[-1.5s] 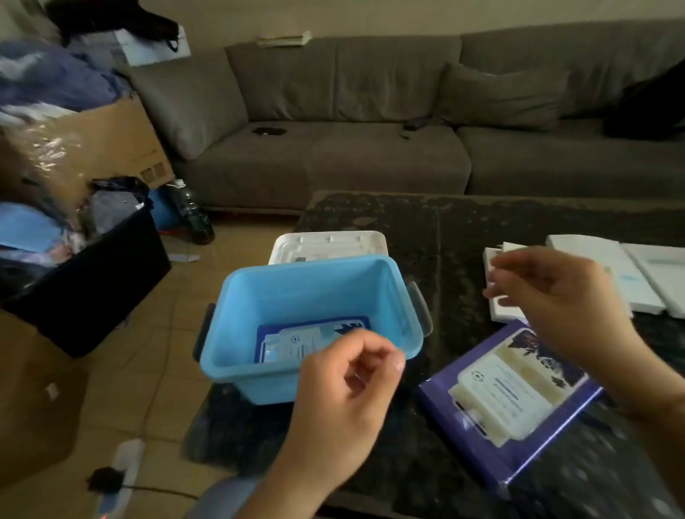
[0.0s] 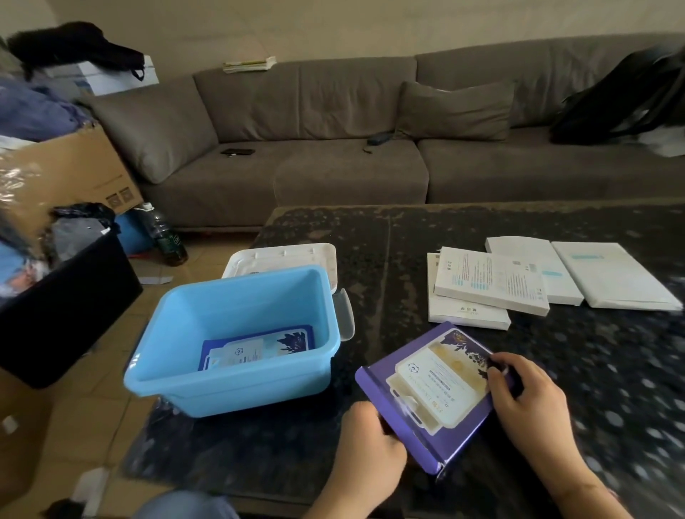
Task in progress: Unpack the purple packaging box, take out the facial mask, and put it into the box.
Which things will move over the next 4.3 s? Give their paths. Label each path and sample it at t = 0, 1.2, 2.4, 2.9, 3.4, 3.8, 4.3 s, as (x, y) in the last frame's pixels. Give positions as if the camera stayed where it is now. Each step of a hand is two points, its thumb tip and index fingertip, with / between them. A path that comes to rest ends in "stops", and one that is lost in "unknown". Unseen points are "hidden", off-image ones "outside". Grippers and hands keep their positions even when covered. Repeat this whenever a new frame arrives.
purple packaging box: (433, 391) (360, 408) stops
purple-edged facial mask sachet: hidden (245, 430) (249, 297) (237, 334) (249, 353) (256, 354) (255, 348)
left hand: (407, 427)/(417, 414) (167, 509)/(184, 405) (158, 290)/(147, 258) (178, 310)/(189, 304) (196, 342)/(203, 342) (210, 366)/(246, 334) (233, 302)/(233, 285)
right hand: (491, 373)/(489, 360) (281, 388)/(287, 399) (279, 278)/(271, 276) (287, 315)/(272, 312) (278, 346)/(279, 337) (281, 362)/(258, 337) (242, 325)/(234, 298)

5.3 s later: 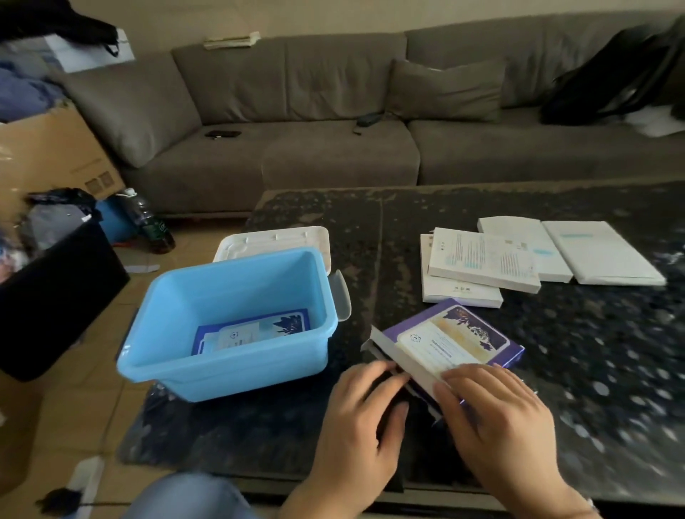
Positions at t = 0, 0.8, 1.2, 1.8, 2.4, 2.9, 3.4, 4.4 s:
purple packaging box: (449, 348) (452, 348) (446, 349) (417, 360) stops
purple-edged facial mask sachet: hidden (396, 363) (376, 401) (290, 411) (277, 369) (249, 282) (243, 316) (263, 333)
left hand: (404, 404)/(407, 369) (421, 391)/(429, 390) (349, 412)/(351, 419) (232, 446)/(227, 438) (151, 423)/(177, 420) (112, 319)/(114, 317) (215, 350)/(241, 303) (218, 347)/(252, 313)
right hand: (440, 382)/(446, 392) (463, 373)/(459, 387) (441, 390)/(439, 392) (362, 409)/(356, 391) (317, 384)/(314, 363) (281, 268)/(280, 262) (254, 316)/(252, 306) (285, 334)/(295, 337)

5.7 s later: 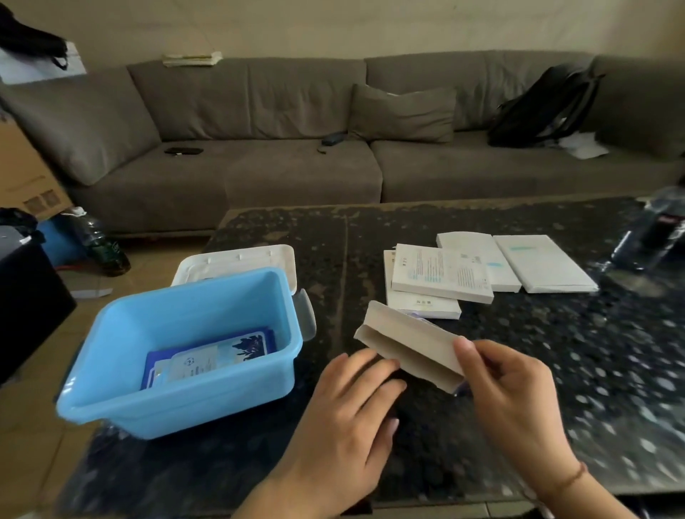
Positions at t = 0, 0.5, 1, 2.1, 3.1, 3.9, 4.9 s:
purple packaging box: (415, 345) (446, 337) (449, 320) (458, 349) (456, 340) (453, 337) (451, 347)
left hand: (399, 420)/(406, 382) (385, 343)/(383, 311) (406, 281)/(400, 258) (444, 350)/(432, 328) (454, 337)/(454, 301) (451, 324)/(457, 289) (453, 314)/(453, 286)
right hand: (457, 338)/(457, 380) (501, 316)/(497, 353) (499, 289)/(484, 280) (451, 305)/(450, 330) (457, 300)/(453, 290) (495, 299)/(493, 268) (442, 292)/(440, 292)

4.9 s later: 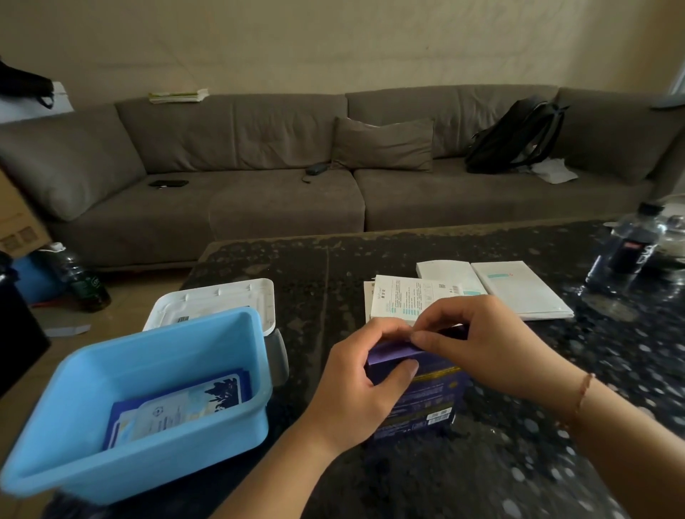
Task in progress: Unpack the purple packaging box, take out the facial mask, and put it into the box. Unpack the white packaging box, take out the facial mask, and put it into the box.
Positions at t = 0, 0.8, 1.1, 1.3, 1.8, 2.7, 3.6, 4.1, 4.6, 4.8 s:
purple packaging box: (420, 394) (367, 287) (325, 280) (316, 290) (320, 296) stops
white packaging box: (417, 297) (417, 297) (417, 297) (417, 297) (417, 297) (426, 412) (413, 483) (412, 493) (390, 488) (381, 508)
left hand: (420, 358)/(419, 329) (359, 320)/(301, 293) (334, 315)/(283, 298) (330, 323)/(282, 307) (351, 320)/(314, 296) (357, 390)/(371, 398) (360, 413)/(370, 400) (362, 412)/(380, 415) (346, 388)/(355, 396) (360, 395)/(369, 406)
right hand: (410, 334)/(407, 335) (396, 289)/(401, 280) (342, 275)/(350, 266) (333, 291)/(334, 291) (366, 262)/(366, 255) (481, 417)/(463, 414) outside outside outside/(443, 492) (399, 439)/(392, 414)

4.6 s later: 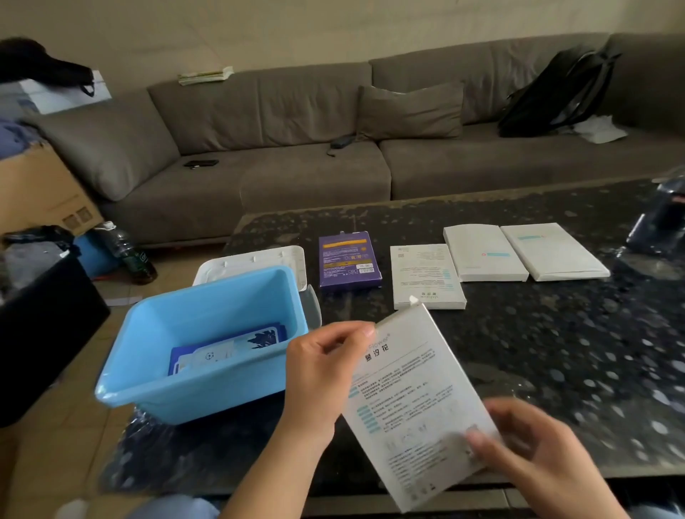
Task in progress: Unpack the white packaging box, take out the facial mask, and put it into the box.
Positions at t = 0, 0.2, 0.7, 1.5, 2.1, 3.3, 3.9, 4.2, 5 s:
white packaging box: (415, 405) (408, 424) (398, 436) (384, 438) (383, 441) (367, 395) (364, 400) (363, 400) (359, 397)
left hand: (375, 325)/(383, 331) (388, 334)/(396, 343) (366, 318)/(380, 333) (365, 315)/(374, 321) (366, 319)/(375, 327) (349, 292)/(356, 286) (338, 307)/(344, 295) (336, 307)/(341, 293) (323, 332)/(332, 328)
right hand: (474, 463)/(465, 417) (424, 362)/(417, 344) (382, 357)/(383, 358) (390, 375)/(390, 360) (390, 361)/(393, 362) (368, 336)/(366, 333) (359, 344)/(352, 342) (359, 344)/(344, 340) (352, 339)/(339, 321)

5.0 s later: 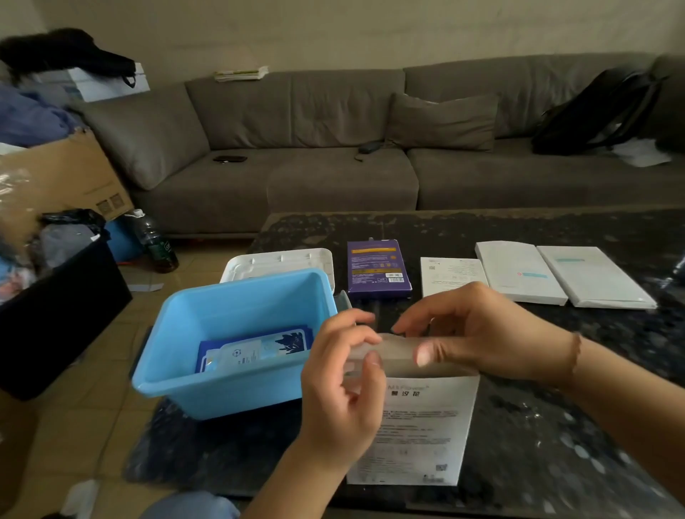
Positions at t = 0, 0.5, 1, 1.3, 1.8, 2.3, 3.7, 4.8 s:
white packaging box: (412, 417) (414, 420) (414, 427) (437, 362) (451, 382) (444, 379) (463, 415) (463, 415)
white facial mask sachet: hidden hidden hidden hidden hidden hidden (410, 316) (247, 349)
left hand: (371, 344)/(378, 339) (367, 378)/(378, 371) (323, 413)/(372, 397) (381, 364)/(414, 346) (511, 458)/(520, 426) (490, 453)/(503, 419) (393, 319)/(394, 298) (205, 315)/(213, 321)
right hand: (403, 354)/(388, 334) (407, 330)/(402, 331) (488, 395)/(493, 406) (520, 353)/(500, 364) (506, 417)/(510, 421) (501, 427)/(490, 431) (432, 366)/(422, 352) (285, 337)/(285, 326)

